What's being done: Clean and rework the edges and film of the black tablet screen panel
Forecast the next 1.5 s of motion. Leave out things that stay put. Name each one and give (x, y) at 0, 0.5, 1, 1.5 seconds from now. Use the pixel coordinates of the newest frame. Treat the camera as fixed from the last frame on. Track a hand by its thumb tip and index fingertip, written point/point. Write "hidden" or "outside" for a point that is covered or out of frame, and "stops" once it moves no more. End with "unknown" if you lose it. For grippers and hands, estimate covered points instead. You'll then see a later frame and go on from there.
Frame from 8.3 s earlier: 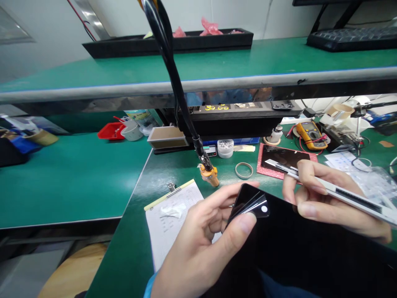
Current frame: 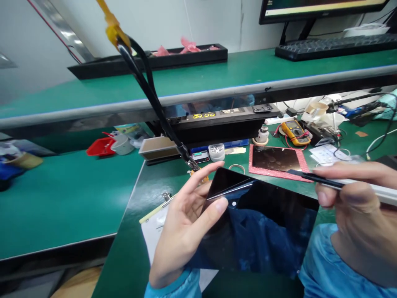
black tablet screen panel: (257, 225) (267, 216) (262, 217) (265, 219)
white utility knife: (354, 187) (346, 183) (339, 180) (314, 201)
left hand: (242, 203)/(224, 162) (231, 181)/(208, 148) (232, 181)/(219, 159) (250, 193)/(237, 167)

